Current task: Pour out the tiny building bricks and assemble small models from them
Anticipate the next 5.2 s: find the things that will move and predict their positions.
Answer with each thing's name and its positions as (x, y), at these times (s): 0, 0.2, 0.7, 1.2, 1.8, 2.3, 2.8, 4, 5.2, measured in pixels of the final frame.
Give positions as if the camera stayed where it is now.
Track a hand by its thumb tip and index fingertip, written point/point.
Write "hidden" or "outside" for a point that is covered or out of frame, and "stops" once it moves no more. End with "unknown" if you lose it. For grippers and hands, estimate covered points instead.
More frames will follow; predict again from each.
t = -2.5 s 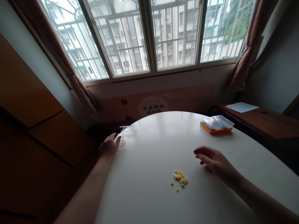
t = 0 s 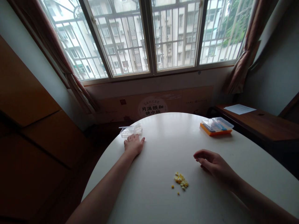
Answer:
clear hinged box for brown bricks: (212, 125) (212, 125) (212, 125) (212, 125) (209, 125) (197, 132) (176, 146) (171, 155) (175, 156)
bunch of tiny brown bricks: hidden hidden hidden hidden hidden hidden (176, 147) (169, 153) hidden
left hand: (143, 138)/(138, 136) (143, 138)/(138, 136) (141, 139)/(140, 143) (143, 143)/(140, 142) (142, 143)/(140, 145) (145, 145)/(144, 146) (160, 158)/(162, 153) (164, 164)/(169, 154) (170, 162)/(176, 153)
right hand: (195, 158)/(193, 158) (196, 158)/(193, 158) (200, 153)/(196, 153) (215, 136)/(213, 127) (207, 129)/(213, 126) (198, 135)/(200, 130) (178, 154)/(179, 144) (179, 160)/(175, 140) (179, 165)/(173, 139)

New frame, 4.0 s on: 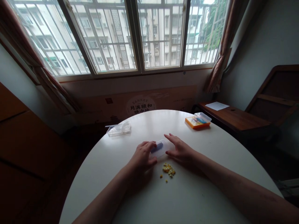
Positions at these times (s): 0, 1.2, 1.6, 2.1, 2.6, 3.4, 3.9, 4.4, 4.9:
clear hinged box for brown bricks: (159, 149) (163, 150) (164, 149) (164, 149) (163, 150) (158, 149) (162, 144) (165, 143) (172, 140)
bunch of tiny brown bricks: (157, 147) hidden hidden hidden hidden (158, 149) (162, 147) (165, 146) (173, 140)
left hand: (154, 159)/(157, 149) (159, 156)/(164, 147) (158, 155)/(164, 146) (158, 155)/(164, 146) (158, 156)/(163, 147) (151, 137)/(152, 136) (154, 134)/(154, 137) (157, 136)/(157, 138) (169, 158)/(162, 142)
right hand: (167, 153)/(164, 136) (167, 158)/(161, 135) (167, 158)/(162, 134) (167, 157)/(162, 134) (165, 157)/(162, 133) (166, 158)/(163, 132) (168, 156)/(163, 136) (173, 153)/(166, 135) (179, 149)/(170, 132)

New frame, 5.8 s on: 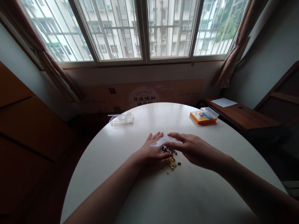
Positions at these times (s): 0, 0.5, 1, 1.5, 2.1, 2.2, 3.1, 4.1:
clear hinged box for brown bricks: (165, 142) (163, 145) (165, 143) (175, 128) (178, 125) (178, 125) (159, 125) (115, 124)
left hand: (172, 156)/(168, 137) (172, 156)/(169, 139) (172, 157)/(170, 138) (178, 160)/(177, 141) (182, 167)/(182, 163) (180, 164)/(181, 165) (157, 135)/(158, 138) (112, 132)/(112, 130)
right hand: (184, 146)/(163, 144) (183, 145)/(167, 147) (185, 142)/(171, 145) (183, 140)/(179, 120) (182, 135)/(180, 119) (182, 136)/(180, 119) (176, 139)/(174, 124) (185, 128)/(182, 125)

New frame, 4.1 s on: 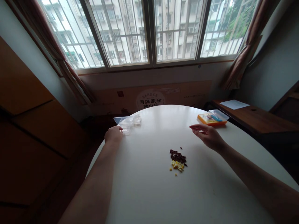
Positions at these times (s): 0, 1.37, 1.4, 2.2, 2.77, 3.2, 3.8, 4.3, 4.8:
clear hinged box for blue bricks: (219, 116) (216, 116) (216, 116) (205, 118) (176, 131) (170, 136) (169, 137) (171, 137) (173, 136)
bunch of tiny blue bricks: (216, 118) (214, 117) (214, 117) (204, 120) (176, 133) (167, 136) (166, 136) (169, 137) (171, 137)
left hand: (121, 133)/(121, 131) (149, 132)/(146, 136) (149, 131)/(146, 136) (152, 131)/(150, 135) (165, 140)/(169, 130) (163, 137)/(166, 131) (162, 143)/(167, 134) (168, 144)/(171, 137) (168, 142)/(172, 137)
right hand: (192, 130)/(189, 127) (215, 118)/(222, 112) (215, 118)/(222, 112) (206, 121)/(208, 115) (179, 134)/(177, 126) (177, 140)/(173, 136) (179, 140)/(175, 127) (175, 144)/(172, 125) (174, 144)/(173, 124)

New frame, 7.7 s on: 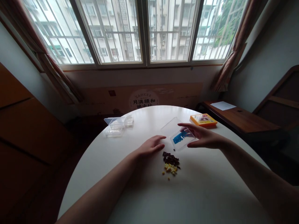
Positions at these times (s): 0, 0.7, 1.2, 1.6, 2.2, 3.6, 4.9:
clear hinged box for blue bricks: (178, 136) (177, 144) (171, 146) (168, 146) (170, 139) (162, 130) (133, 126)
bunch of tiny blue bricks: (179, 138) (180, 148) (175, 155) stops
left hand: (166, 146)/(167, 139) (174, 176)/(174, 145) (174, 174)/(175, 145) (174, 172)/(176, 147) (175, 168)/(174, 142) (158, 141)/(162, 141) (137, 136)/(134, 134)
right hand: (190, 147)/(179, 125) (190, 152)/(171, 138) (192, 152)/(166, 142) (189, 149)/(164, 149) (186, 147)/(170, 137) (175, 142)/(172, 130) (185, 133)/(181, 132)

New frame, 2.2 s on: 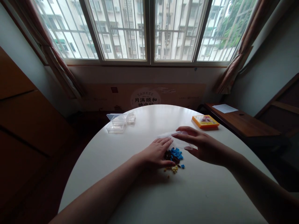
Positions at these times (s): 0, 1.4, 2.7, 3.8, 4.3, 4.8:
clear hinged box for blue bricks: (173, 137) (164, 128) (135, 123) (131, 122) stops
left hand: (175, 166)/(175, 141) (159, 139)/(163, 139) (138, 133)/(135, 131) (144, 134)/(137, 127) (147, 136)/(139, 127) (152, 135)/(148, 136)
right hand: (188, 146)/(173, 135) (176, 141)/(174, 129) (186, 133)/(182, 132) (186, 133)/(182, 133) (186, 134)/(181, 133) (209, 124)/(205, 118)

